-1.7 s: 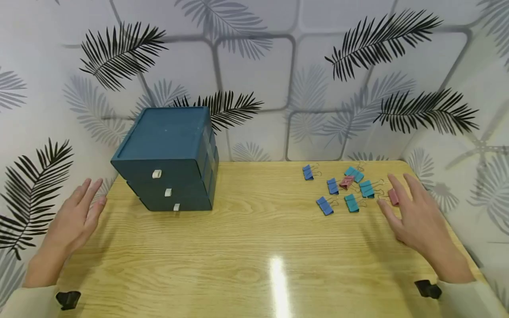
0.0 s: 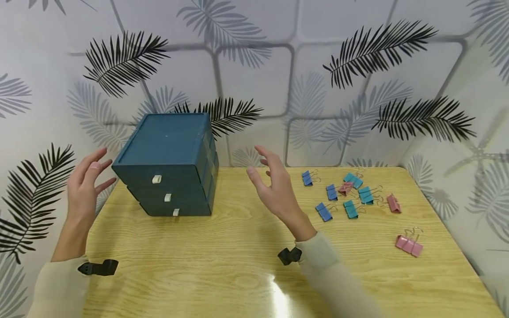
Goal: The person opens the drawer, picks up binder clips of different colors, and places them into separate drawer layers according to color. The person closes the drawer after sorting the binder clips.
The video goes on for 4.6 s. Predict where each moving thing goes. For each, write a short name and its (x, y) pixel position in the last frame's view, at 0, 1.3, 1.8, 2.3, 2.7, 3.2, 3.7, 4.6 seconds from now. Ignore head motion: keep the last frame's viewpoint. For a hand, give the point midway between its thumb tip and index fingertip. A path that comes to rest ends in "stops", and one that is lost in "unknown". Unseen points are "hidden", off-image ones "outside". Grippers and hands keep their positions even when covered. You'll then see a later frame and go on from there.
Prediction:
dark teal three-drawer cabinet: (169, 164) (167, 164) (167, 164) (167, 165) (172, 165) (189, 165) (212, 166) (251, 166)
dark teal drawer with white tab: (158, 170) (159, 170) (159, 170) (159, 171) (165, 171) (184, 171) (208, 173) (250, 172)
left hand: (117, 155) (136, 146) (136, 146) (137, 146) (142, 147) (158, 147) (181, 149) (220, 148)
right hand: (253, 157) (200, 149) (201, 148) (200, 147) (205, 148) (223, 148) (246, 151) (287, 151)

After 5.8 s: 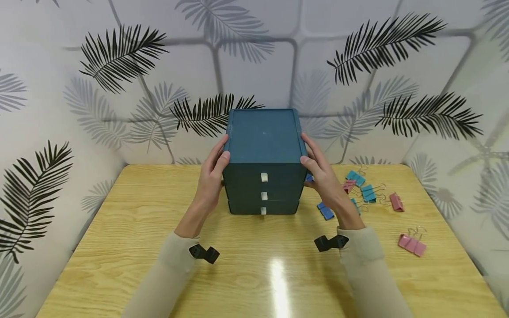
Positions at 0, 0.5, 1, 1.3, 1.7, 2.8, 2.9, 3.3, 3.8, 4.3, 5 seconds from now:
dark teal drawer with white tab: (264, 169) (264, 169) (264, 169) (264, 169) (264, 169) (264, 169) (264, 169) (264, 169) (265, 176) (265, 185) (266, 194)
right hand: (300, 147) (300, 146) (304, 155) (305, 169) (285, 179) (263, 178) (263, 178) (263, 179) (264, 188) (264, 201) (264, 216)

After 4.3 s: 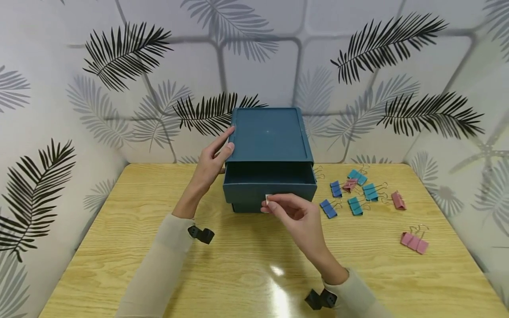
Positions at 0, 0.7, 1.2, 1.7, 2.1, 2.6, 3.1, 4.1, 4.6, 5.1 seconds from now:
right hand: (269, 199) (269, 214) (269, 215) (278, 219) (304, 218) (332, 206) (333, 200) (327, 199) (322, 202) (325, 205)

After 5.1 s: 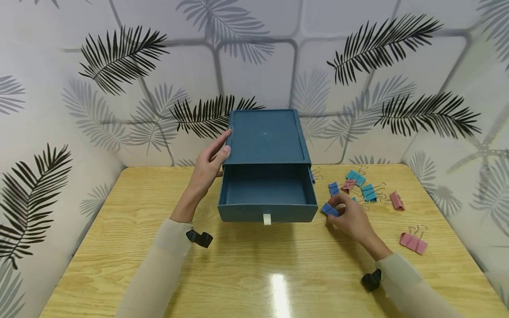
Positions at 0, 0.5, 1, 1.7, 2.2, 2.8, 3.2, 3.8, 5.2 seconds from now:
blue binder clip: (330, 210) (331, 206) (332, 198) (342, 191) (340, 193) (320, 190) (296, 189) (259, 189) (248, 200)
right hand: (324, 207) (326, 202) (329, 194) (340, 189) (339, 191) (322, 190) (301, 189) (266, 186) (253, 192)

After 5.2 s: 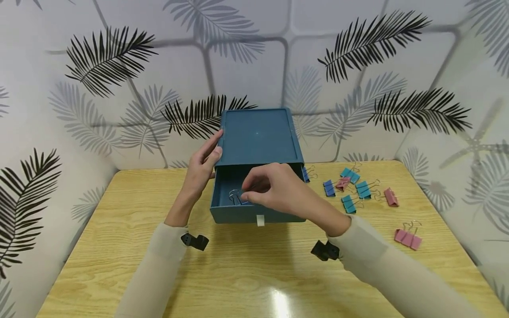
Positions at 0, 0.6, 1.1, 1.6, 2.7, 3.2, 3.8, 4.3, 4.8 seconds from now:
right hand: (245, 193) (267, 186) (294, 190) (320, 185) (330, 180) (329, 180) (321, 184) (321, 185) (325, 182)

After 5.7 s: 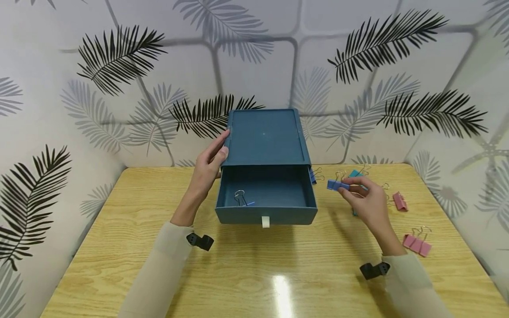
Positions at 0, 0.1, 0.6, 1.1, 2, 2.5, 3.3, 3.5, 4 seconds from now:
blue binder clip: (338, 185) (338, 187) (339, 187) (338, 182) (331, 186) (317, 188) (282, 187) (275, 189) (263, 197)
right hand: (335, 184) (336, 184) (338, 184) (339, 182) (337, 186) (324, 190) (290, 188) (282, 187) (270, 192)

